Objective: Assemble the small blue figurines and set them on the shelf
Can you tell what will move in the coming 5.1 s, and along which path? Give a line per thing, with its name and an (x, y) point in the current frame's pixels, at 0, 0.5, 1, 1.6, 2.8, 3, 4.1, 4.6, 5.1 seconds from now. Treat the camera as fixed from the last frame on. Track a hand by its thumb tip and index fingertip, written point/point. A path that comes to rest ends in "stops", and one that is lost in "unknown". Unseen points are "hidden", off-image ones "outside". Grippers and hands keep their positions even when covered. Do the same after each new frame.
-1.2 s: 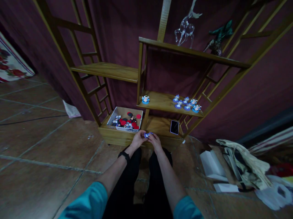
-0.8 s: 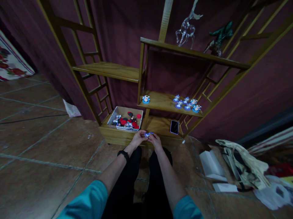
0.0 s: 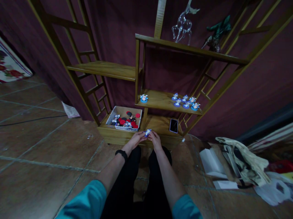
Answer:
left hand: (146, 133)/(147, 133) (147, 135)/(148, 133) stops

